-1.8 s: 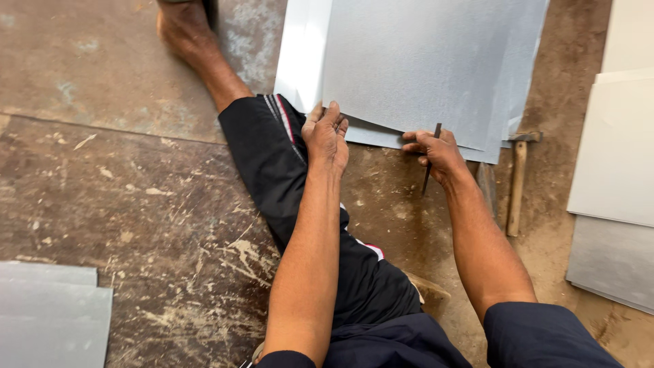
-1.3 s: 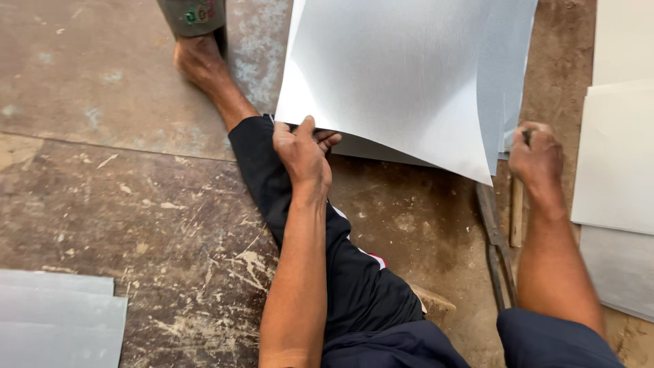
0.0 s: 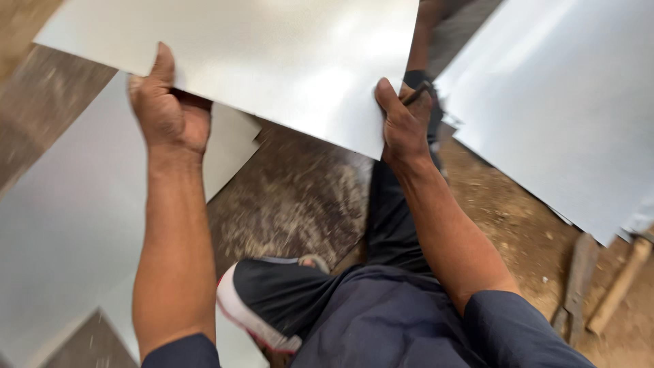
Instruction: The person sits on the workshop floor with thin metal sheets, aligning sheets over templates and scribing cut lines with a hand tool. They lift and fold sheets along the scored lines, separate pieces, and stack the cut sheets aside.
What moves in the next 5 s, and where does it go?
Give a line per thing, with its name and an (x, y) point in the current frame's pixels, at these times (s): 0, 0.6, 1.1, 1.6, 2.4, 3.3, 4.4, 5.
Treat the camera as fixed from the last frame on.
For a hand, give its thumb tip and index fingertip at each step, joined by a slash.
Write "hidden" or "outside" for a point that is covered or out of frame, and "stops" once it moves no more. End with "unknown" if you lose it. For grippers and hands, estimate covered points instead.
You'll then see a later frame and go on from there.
large rectangular metal sheet: (255, 51) (253, 137) (280, 140) stops
small scuffed metal template sheet: (169, 220) (169, 220) (168, 330) outside (208, 215) (211, 214) (233, 224) (212, 213)
dark metal scribing tool: (414, 97) (276, 233) (318, 208) (330, 191) (326, 165) (305, 171) (303, 197) (300, 192)
left hand: (159, 43)/(162, 24) (202, 243)/(181, 233) (184, 346)/outside outside (219, 273)/(197, 278) (228, 271)/(210, 273) (251, 278)/(220, 281) (250, 278)/(218, 280)
right hand: (382, 84)/(372, 88) (255, 234)/(261, 243) (293, 207)/(303, 213) (307, 189)/(317, 198) (314, 170)/(315, 169) (291, 177)/(308, 177) (294, 197)/(294, 200) (287, 198)/(290, 192)

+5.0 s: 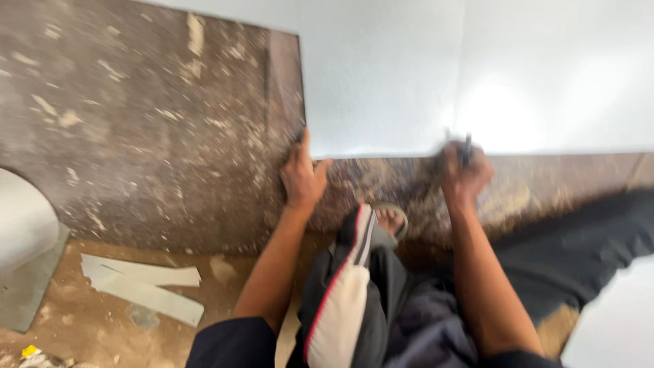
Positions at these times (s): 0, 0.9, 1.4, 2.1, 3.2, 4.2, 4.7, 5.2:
small scuffed metal template sheet: (378, 66) (389, 32) (389, 33) (388, 36) (386, 42) (367, 60) stops
dark metal scribing tool: (466, 158) (471, 147) (471, 146) (471, 141) (469, 149) (463, 148) (513, 167) outside
left hand: (329, 160)/(305, 130) (332, 156)/(309, 128) (331, 155)/(308, 128) (319, 96)/(297, 80) outside unknown
right hand: (449, 146)/(456, 143) (452, 140)/(458, 143) (451, 140)/(458, 144) (448, 140)/(459, 154) (446, 145)/(459, 155) (442, 145)/(451, 153) (504, 142)/(486, 150) outside

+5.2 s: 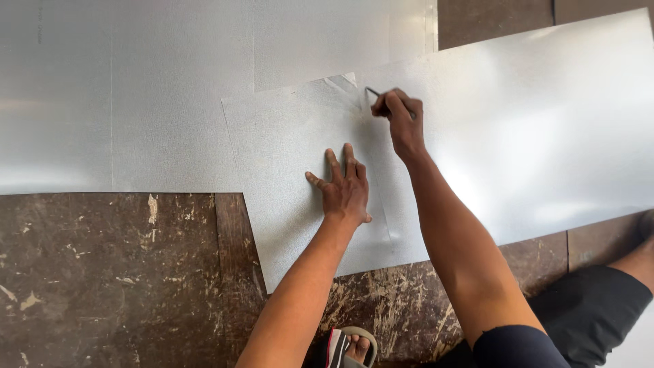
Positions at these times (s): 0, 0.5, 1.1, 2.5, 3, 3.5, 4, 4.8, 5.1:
large rectangular metal sheet: (445, 145) (445, 145) (445, 145) (445, 145) (445, 145) (424, 190) (373, 206) (351, 224) (345, 180)
small scuffed metal template sheet: (312, 179) (312, 179) (312, 179) (294, 157) (291, 158) (341, 168) (358, 185) (354, 211) (357, 215)
dark metal scribing tool: (386, 100) (376, 85) (413, 267) (391, 263) (400, 258) (438, 253) (447, 286) (435, 277) (434, 279)
left hand: (368, 224)/(355, 160) (368, 225)/(355, 162) (368, 223)/(355, 166) (296, 274)/(265, 256) (255, 249)/(249, 245) (252, 232)/(251, 237) (136, 268)/(118, 274) (291, 265)/(274, 225) (293, 265)/(274, 225)
right hand: (390, 94)/(378, 110) (369, 84)/(375, 105) (406, 257)/(412, 276) (389, 272)/(390, 264) (381, 252)/(388, 258) (421, 250)/(427, 243) (430, 264)/(432, 253) (417, 258)/(417, 249) (417, 259)/(418, 252)

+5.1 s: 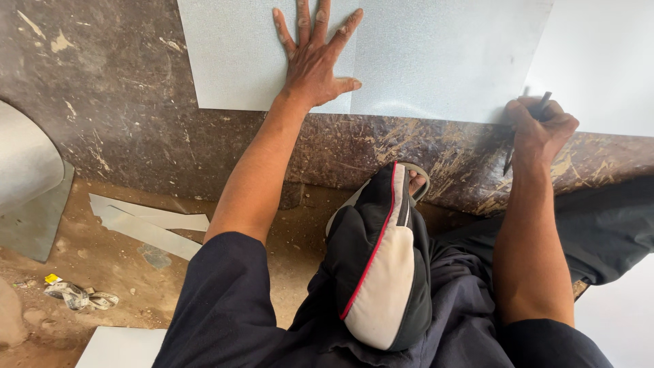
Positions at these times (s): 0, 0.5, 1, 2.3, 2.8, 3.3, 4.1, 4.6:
small scuffed metal template sheet: (445, 46) outside outside (449, 34) outside stops
dark metal scribing tool: (526, 133) (522, 132) (525, 133) (525, 136) (525, 131) (523, 134) (522, 108) (560, 97)
left hand: (359, 85)/(360, 16) (358, 86)/(364, 11) (361, 85)/(366, 14) (361, 85)/(367, 20) (361, 87)/(366, 13) (361, 86)/(366, 15) (489, 6)/outside (518, 22)/outside
right hand: (517, 106)/(521, 99) (516, 101)/(522, 100) (515, 104)/(520, 102) (517, 107)/(520, 105) (518, 103)/(523, 102) (518, 103)/(523, 102) (499, 97)/(506, 111) (538, 78)/(524, 109)

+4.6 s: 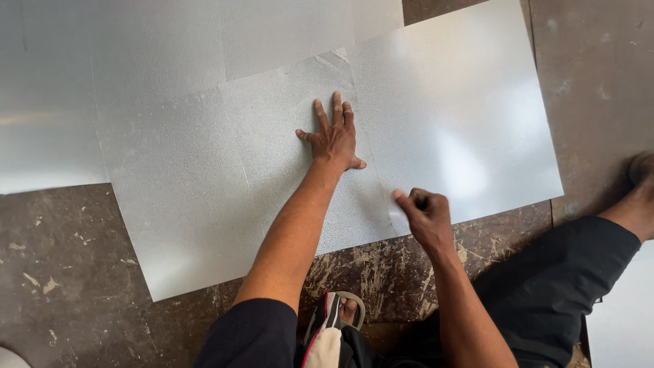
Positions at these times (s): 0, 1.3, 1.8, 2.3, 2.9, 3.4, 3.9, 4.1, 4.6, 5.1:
large rectangular metal sheet: (332, 145) (332, 145) (332, 145) (332, 145) (332, 145) (332, 145) (317, 161) (256, 167) (240, 184) (240, 184)
small scuffed metal template sheet: (310, 158) (310, 158) (310, 158) (310, 158) (310, 158) (300, 155) (264, 170) (208, 176) (349, 184) (349, 203)
dark metal scribing tool: (422, 204) (366, 55) (406, 198) (402, 211) (416, 262) (499, 219) (476, 213) (410, 230) (433, 236) (439, 226)
left hand: (365, 169)/(347, 103) (361, 171)/(354, 105) (362, 168)/(353, 103) (386, 234)/(366, 178) (388, 233)/(366, 176) (360, 205)/(343, 170) (261, 213)/(239, 185) (208, 227)/(186, 197) (327, 210)/(302, 181) (300, 224)/(277, 183)
right hand: (397, 198)/(405, 219) (355, 53)/(358, 71) (395, 193)/(404, 214) (394, 201)/(397, 219) (405, 254)/(411, 270) (487, 203)/(487, 203) (447, 216)/(449, 224) (392, 243)/(386, 242) (425, 223)/(426, 234) (422, 223)/(429, 224)

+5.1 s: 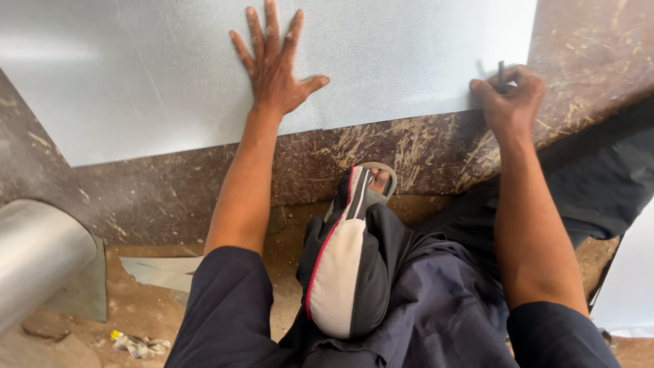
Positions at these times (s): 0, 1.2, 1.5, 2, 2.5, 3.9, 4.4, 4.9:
small scuffed metal template sheet: (393, 46) outside outside outside outside outside outside outside
dark metal scribing tool: (503, 84) (508, 80) (513, 80) (512, 80) (518, 81) (514, 76) (497, 75) (481, 78)
left hand: (326, 80)/(298, 16) (326, 74)/(299, 1) (329, 73)/(304, 4) (330, 72)/(304, 4) (331, 80)/(304, 9) (330, 71)/(304, 1) (326, 72)/(299, 1) outside
right hand: (481, 80)/(489, 81) (478, 78)/(489, 84) (482, 82)/(493, 88) (481, 79)/(493, 87) (484, 81)/(493, 86) (482, 78)/(495, 85) (477, 77)/(487, 82) (461, 77)/(472, 87)

